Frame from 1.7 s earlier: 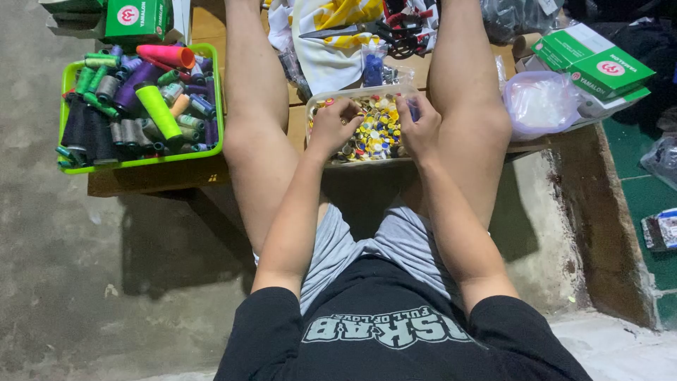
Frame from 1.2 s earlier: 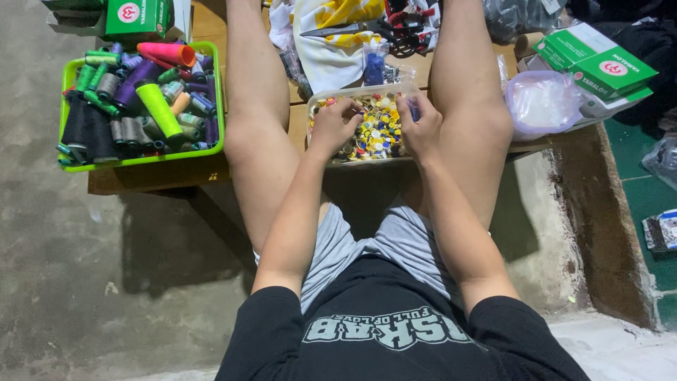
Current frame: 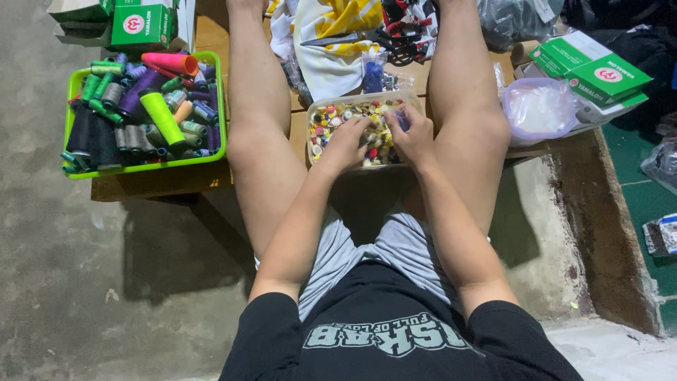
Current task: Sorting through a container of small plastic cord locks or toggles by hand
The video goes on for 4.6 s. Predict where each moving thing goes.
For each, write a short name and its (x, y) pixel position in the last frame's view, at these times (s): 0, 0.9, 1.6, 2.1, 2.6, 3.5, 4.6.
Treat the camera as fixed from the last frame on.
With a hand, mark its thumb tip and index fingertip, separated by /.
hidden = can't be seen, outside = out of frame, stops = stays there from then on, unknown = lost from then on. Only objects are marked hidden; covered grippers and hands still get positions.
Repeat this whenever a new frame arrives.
small clear bag of blue buttons: (400, 119) (384, 126) (405, 117) (402, 119) (388, 129) (387, 129) (392, 125)
left hand: (366, 147)/(372, 124) (361, 143)/(361, 129) (332, 115)/(341, 103) (346, 129)/(348, 126) (361, 116)/(361, 108) (377, 118)/(379, 113) (355, 128)/(353, 128)
right hand: (385, 112)/(392, 116) (377, 131)/(383, 126) (387, 108)/(399, 118) (383, 112)/(392, 119) (369, 130)/(387, 126) (376, 136)/(387, 128) (372, 123)/(390, 128)

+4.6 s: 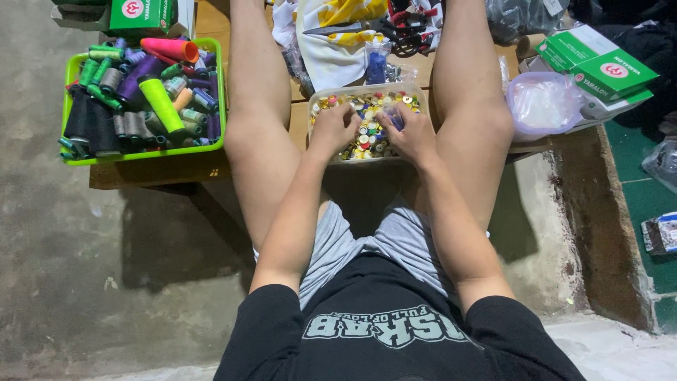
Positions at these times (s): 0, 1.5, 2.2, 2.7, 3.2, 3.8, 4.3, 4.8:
left hand: (357, 119)/(356, 119) (374, 129)/(377, 109) (356, 119)/(358, 111) (361, 123)/(359, 118) (367, 129)/(364, 124) (363, 128)/(366, 119) (359, 126)/(363, 122) (362, 131)/(360, 126)

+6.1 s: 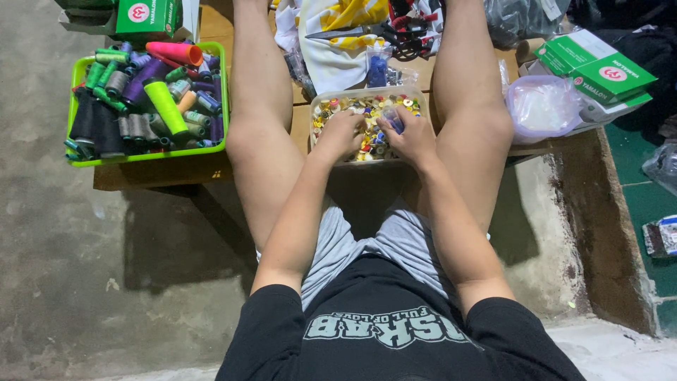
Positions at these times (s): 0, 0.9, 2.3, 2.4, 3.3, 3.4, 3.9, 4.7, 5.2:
left hand: (364, 137)/(362, 129) (365, 108)/(360, 94) (367, 120)/(363, 116) (365, 121)/(364, 118) (371, 110)/(372, 104) (369, 110)/(371, 103) (371, 105)/(373, 99) (374, 112)/(372, 106) (370, 105)/(372, 100)

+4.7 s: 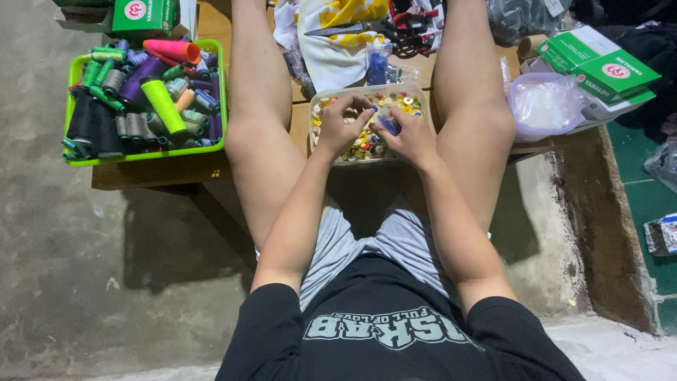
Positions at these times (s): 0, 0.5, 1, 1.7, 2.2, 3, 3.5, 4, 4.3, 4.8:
small clear bag of blue buttons: (388, 123) (392, 117) (390, 117) (389, 122) (414, 113) (421, 122) (408, 123) (404, 127) (401, 130) (381, 117)
left hand: (374, 110)/(373, 104) (370, 104)/(372, 98) (370, 101)/(370, 95) (388, 119)/(389, 121) (343, 101)/(344, 96) (366, 123)/(370, 112) (366, 121)/(370, 112) (356, 107)/(358, 94) (359, 104)/(359, 92) (368, 106)/(368, 94)
right hand: (373, 130)/(390, 122) (382, 120)/(395, 118) (375, 124)/(391, 114) (380, 134)/(390, 120) (397, 102)/(400, 115) (410, 125)/(418, 126) (400, 113)/(405, 97) (386, 143)/(389, 106) (391, 135)/(387, 112) (366, 121)/(372, 102)

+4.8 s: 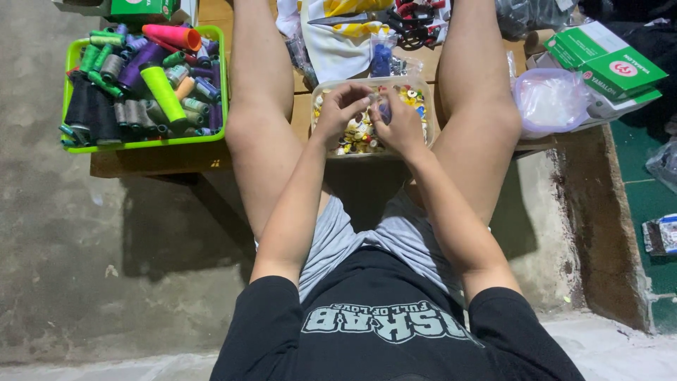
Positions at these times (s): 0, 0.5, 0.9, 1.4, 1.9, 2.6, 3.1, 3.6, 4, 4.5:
small clear bag of blue buttons: (384, 110) (383, 113) (382, 113) (381, 115) (380, 115) (384, 112) (402, 105) (388, 129) (387, 130) (399, 106)
left hand: (372, 99)/(372, 87) (379, 101)/(379, 93) (373, 99)/(377, 94) (371, 96)/(376, 92) (370, 98)/(378, 94) (364, 91)/(369, 88) (357, 100)/(359, 100) (384, 111)/(383, 103) (380, 117)/(379, 107) (380, 111)/(379, 106)
right hand: (369, 114)/(376, 95) (378, 122)/(381, 106) (376, 119)/(377, 108) (375, 119)/(378, 110) (371, 123)/(376, 113) (373, 116)/(379, 105) (385, 99)/(387, 100) (383, 100)/(378, 108) (380, 103)/(373, 112) (383, 98)/(376, 94)

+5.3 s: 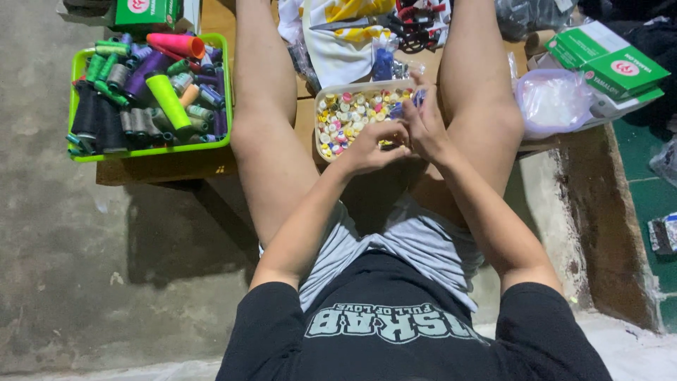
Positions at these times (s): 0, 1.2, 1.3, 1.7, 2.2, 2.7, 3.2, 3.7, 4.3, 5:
small clear bag of blue buttons: (418, 99) (412, 111) (406, 107) (405, 116) (401, 126) (398, 123) (396, 118) (401, 120) (427, 109) (424, 108)
left hand: (409, 152)/(406, 146) (387, 125)/(387, 123) (386, 118)/(384, 113) (400, 109)/(399, 107) (400, 114)/(396, 114) (406, 122)/(397, 123) (404, 131)/(395, 128) (396, 115)/(397, 111) (399, 144)/(402, 128) (360, 117)/(370, 108)
right hand: (403, 100)/(411, 73) (396, 112)/(408, 113) (388, 112)/(397, 109) (389, 115)/(396, 113) (389, 121)/(392, 118) (388, 131)/(393, 119) (392, 134)/(395, 122) (389, 117)/(396, 118) (408, 97)/(414, 109) (404, 100)/(410, 110)

